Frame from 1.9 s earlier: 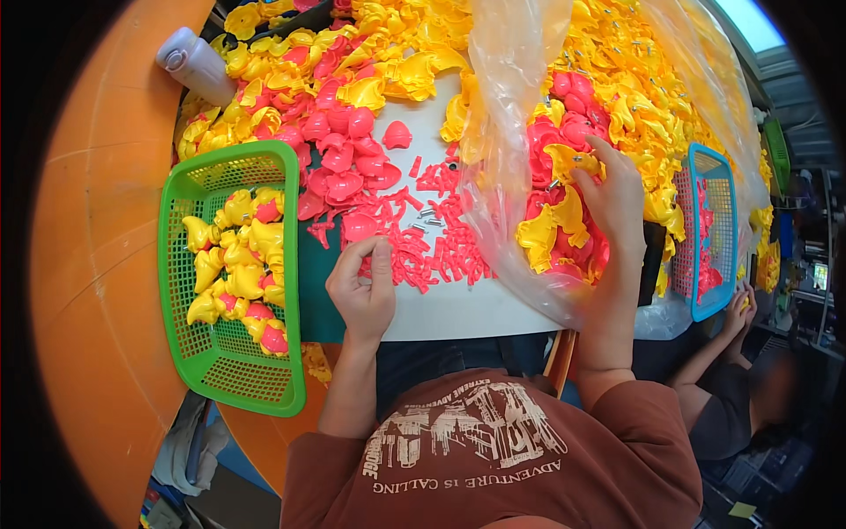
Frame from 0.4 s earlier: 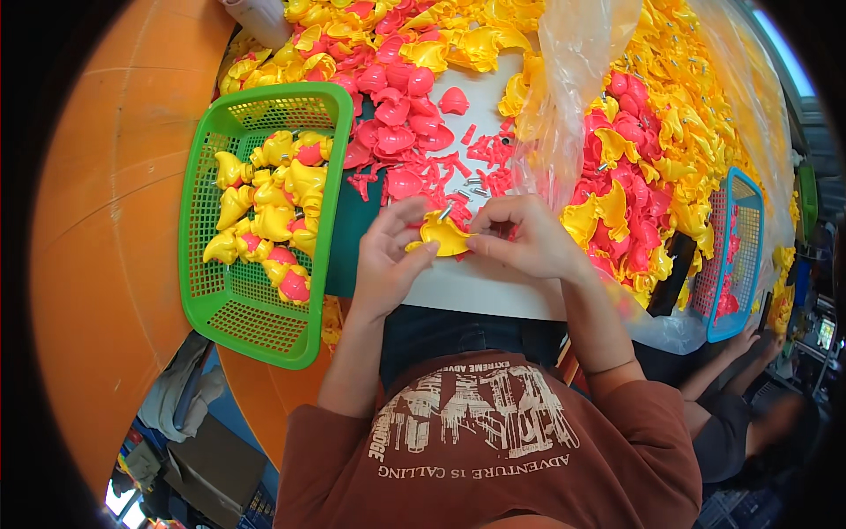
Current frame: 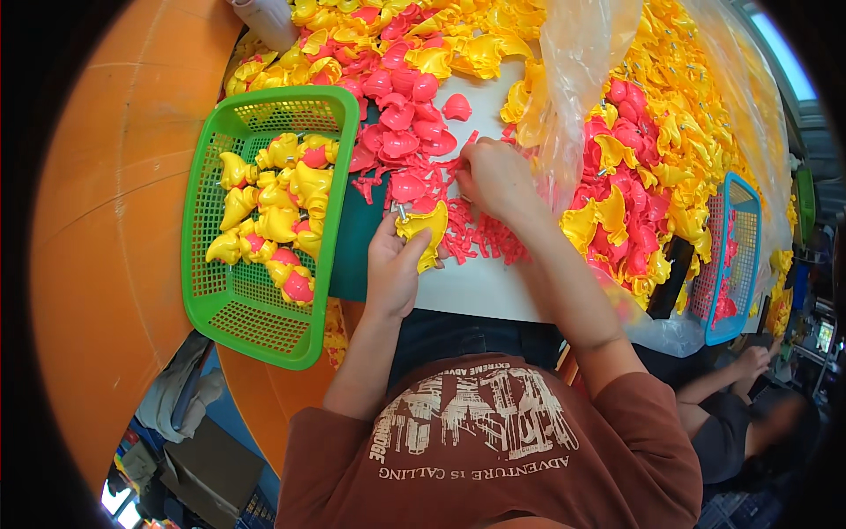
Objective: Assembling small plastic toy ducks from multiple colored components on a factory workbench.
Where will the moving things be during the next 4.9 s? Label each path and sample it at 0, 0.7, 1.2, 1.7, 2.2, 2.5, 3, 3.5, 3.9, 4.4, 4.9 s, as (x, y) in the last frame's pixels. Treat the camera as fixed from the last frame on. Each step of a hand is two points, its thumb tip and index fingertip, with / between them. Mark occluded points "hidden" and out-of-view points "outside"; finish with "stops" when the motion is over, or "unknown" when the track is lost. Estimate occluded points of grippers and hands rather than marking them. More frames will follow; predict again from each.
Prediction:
yellow duck body half with metal pin: (424, 230) (447, 222) (442, 228) (440, 233) (441, 230) (440, 233) (414, 216) (405, 190) (437, 195) (456, 190) (459, 188)
small red ridge strip: hidden (480, 202) (458, 215) (451, 214) (451, 213) (447, 217) hidden hidden hidden hidden hidden
red belly shell: hidden hidden hidden hidden hidden hidden hidden (448, 196) (467, 205) (441, 206) (443, 206)
left hand: (427, 229)/(422, 210) (450, 221)/(446, 203) (454, 220)/(451, 203) (454, 228)/(451, 209) (460, 225)/(457, 210) (454, 229)/(450, 216) (415, 213)/(412, 197) (422, 184)/(407, 168) (395, 181)/(428, 163) (394, 187)/(444, 162) (398, 187)/(446, 160)
right hand: (466, 167)/(471, 159) (491, 215)/(482, 199) (479, 217)/(476, 205) (464, 223)/(466, 208) (464, 223)/(463, 206) (461, 224)/(453, 207) (432, 135)/(453, 116) (450, 220)/(462, 185) (478, 224)/(471, 216) (456, 228)/(454, 212) (458, 230)/(459, 216)

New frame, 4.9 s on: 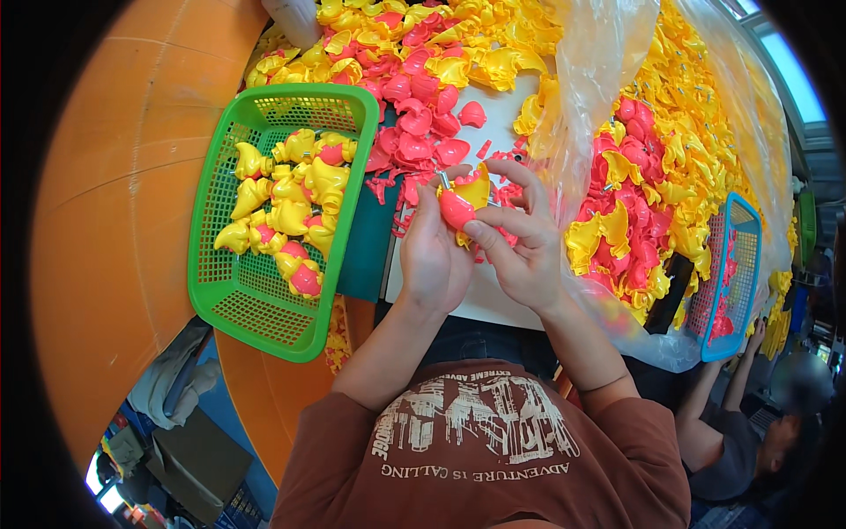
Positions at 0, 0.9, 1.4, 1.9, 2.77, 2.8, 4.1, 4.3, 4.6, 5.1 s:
yellow duck body half with metal pin: (472, 194) (431, 206) (417, 211) (433, 208) (466, 227) (464, 229) (484, 226) (474, 221) (481, 215) (481, 218)
red belly shell: (456, 210) (412, 217) (399, 220) (413, 214) (456, 218) (453, 218) (479, 219) (460, 217) (458, 209) (469, 218)
yellow duck shell half: hidden hidden (487, 123) (490, 119) (496, 189) (501, 187) (494, 211) (480, 216) (486, 208) (489, 209)
left hand: (414, 189)/(461, 166) (383, 199)/(428, 184) (374, 202)/(415, 191) (389, 193)/(431, 183) (436, 190)/(479, 185) (432, 189)/(476, 184) (461, 197)/(486, 186) (475, 209)/(480, 186) (466, 202)/(484, 183) (434, 195)/(480, 174)
right hand: (470, 234)/(471, 220) (481, 108)/(492, 80) (494, 142)/(500, 135) (515, 134)/(510, 124) (484, 233)/(493, 154) (486, 234)/(498, 155) (487, 257)/(484, 178) (478, 260)/(476, 183) (484, 260)/(492, 173) (483, 257)/(495, 179)

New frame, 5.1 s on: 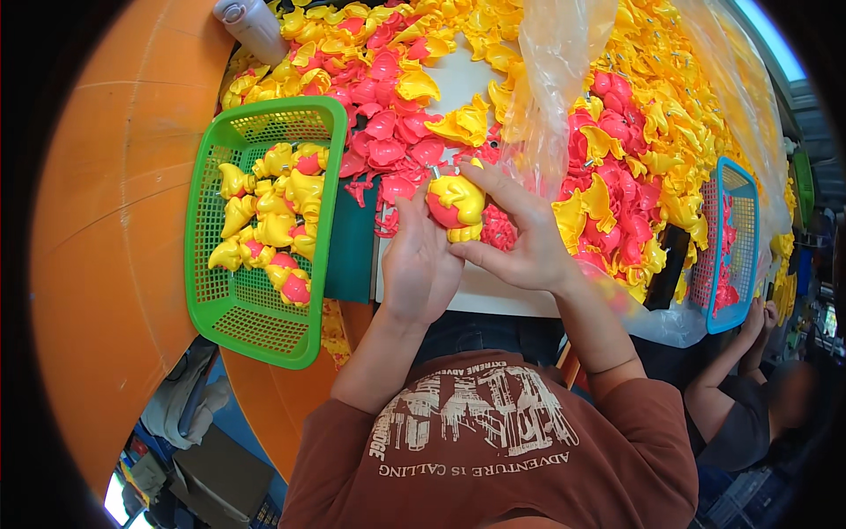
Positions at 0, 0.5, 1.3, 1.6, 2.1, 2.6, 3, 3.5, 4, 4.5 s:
yellow duck body half with metal pin: (455, 209) (464, 218) (453, 224) (466, 229) (464, 221) (476, 201) (476, 197) (475, 198) (441, 177) (470, 188)
small red ridge strip: hidden hidden hidden (477, 213) (471, 198) (473, 187) (475, 180) (479, 186) hidden hidden
red belly shell: (443, 210) (450, 218) (434, 230) (446, 242) (439, 228) (476, 220) (458, 214) (462, 207) (466, 200) (469, 193)
yellow duck shell half: (461, 200) (469, 208) (457, 219) (474, 233) (470, 226) (483, 195) (483, 200) (479, 203) (441, 176) (485, 185)
left hand: (404, 192)/(450, 165) (419, 202)/(444, 173) (450, 231)/(438, 188) (469, 253)/(457, 197) (462, 235)/(451, 186) (473, 219)/(458, 185) (479, 215)/(459, 178) (474, 218)/(458, 175) (415, 181)/(427, 158) (483, 215)/(448, 169)
right hand: (462, 248)/(464, 168) (466, 251)/(475, 172) (468, 256)/(469, 189) (500, 201)/(483, 188) (496, 193)/(476, 188) (506, 162)/(477, 171) (522, 161)/(478, 173) (524, 161)/(475, 168) (493, 133)/(451, 142) (497, 134)/(467, 146)

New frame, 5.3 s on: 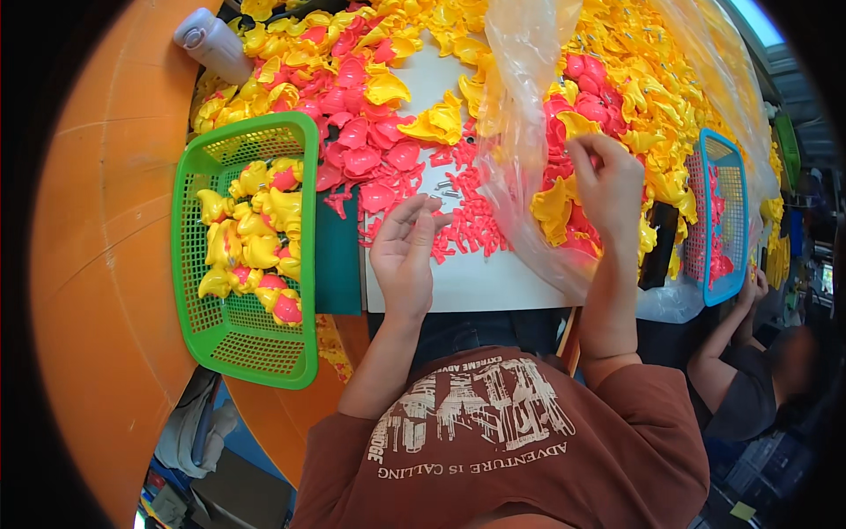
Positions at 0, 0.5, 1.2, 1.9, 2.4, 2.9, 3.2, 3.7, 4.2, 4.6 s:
yellow duck shell half: (553, 204) (558, 187) (451, 207) (450, 119) stops
yellow duck body half with metal pin: hidden (554, 220) (559, 209) (546, 190) (394, 228) (395, 231) (371, 223) (376, 238) (360, 223) (391, 228)
yellow duck shell half: hidden hidden hidden hidden hidden (499, 96) (454, 183) (378, 195) stops
left hand: (425, 214)/(424, 195) (481, 217)/(475, 195) (437, 200)/(439, 184) (482, 199)/(458, 158) (384, 215)/(380, 202) (390, 225)/(383, 213) (370, 218)/(364, 205) (372, 233)/(361, 221) (361, 220)/(351, 208) (387, 225)/(379, 213)
right hand: (570, 145)/(575, 143) (567, 192)/(576, 184) (564, 196)/(568, 176) (554, 181)/(557, 153) (492, 139)/(482, 126) (514, 134)/(512, 122) (470, 222)/(468, 209) (446, 213)/(438, 196) (434, 213)/(427, 202) (446, 215)/(447, 208)

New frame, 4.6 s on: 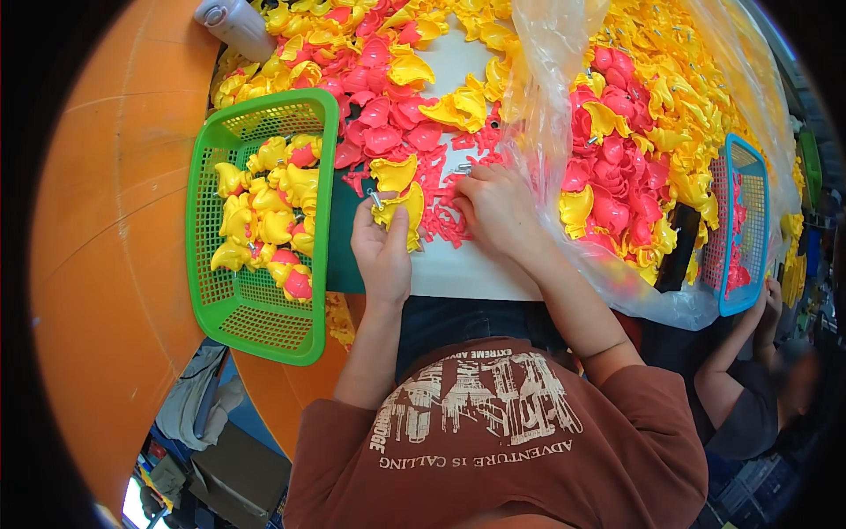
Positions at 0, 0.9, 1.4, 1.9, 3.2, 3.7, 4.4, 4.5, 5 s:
yellow duck body half with metal pin: (403, 212) (438, 222) (430, 227) (374, 221) (441, 193) (448, 183) (453, 189) (451, 190) (397, 214)
small red ridge strip: (452, 192) (440, 200) (433, 208) hidden hidden hidden hidden hidden hidden
red belly shell: hidden hidden hidden (410, 208) (446, 197) (441, 203) (444, 209) (441, 209) (384, 228)
left hand: (400, 208)/(392, 196) (448, 215)/(442, 201) (440, 217)/(430, 201) (380, 214)/(372, 205) (389, 187)/(431, 162) (393, 191)/(438, 159) (401, 191)/(442, 162) (401, 192)/(441, 163) (352, 215)/(398, 187)
right hand: (461, 201)/(462, 194) (456, 214)/(447, 199) (443, 216)/(435, 204) (441, 209)/(424, 201) (467, 212)/(460, 205) (456, 213)/(456, 202) (458, 225)/(462, 213) (456, 226)/(459, 214) (459, 181)/(461, 167)

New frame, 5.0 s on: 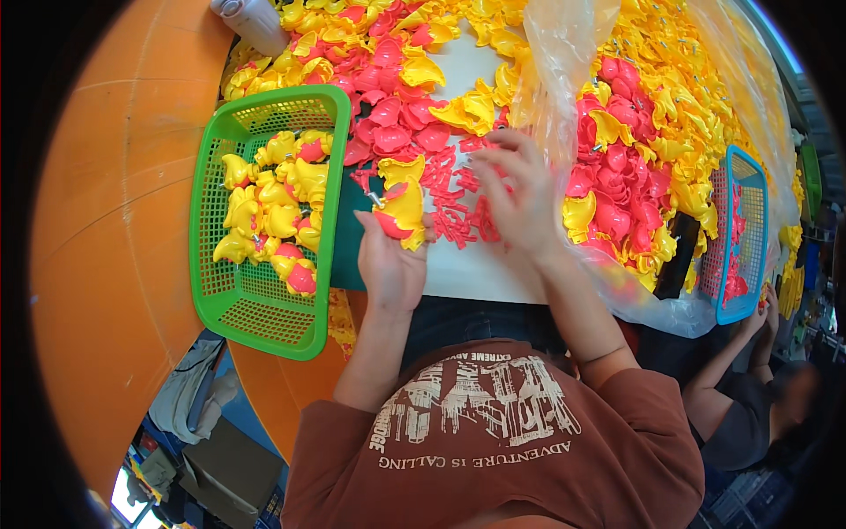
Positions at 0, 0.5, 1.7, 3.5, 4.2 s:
yellow duck body half with metal pin: (406, 212) (424, 215) (445, 213) (459, 223) (458, 223)
red belly shell: (391, 225) (406, 226) (426, 207) (450, 226) (453, 218)
yellow duck shell half: (459, 116) (459, 116) (455, 183) (465, 210) (466, 206)
left hand: (361, 210)/(407, 185) (373, 204)/(419, 194) (387, 189)/(423, 163) (412, 203)/(444, 183) (411, 189)/(447, 173)
right hand: (469, 182)/(470, 168) (473, 170)/(475, 164) (484, 211)/(497, 146) (473, 252)/(475, 200) (475, 256)/(470, 183)

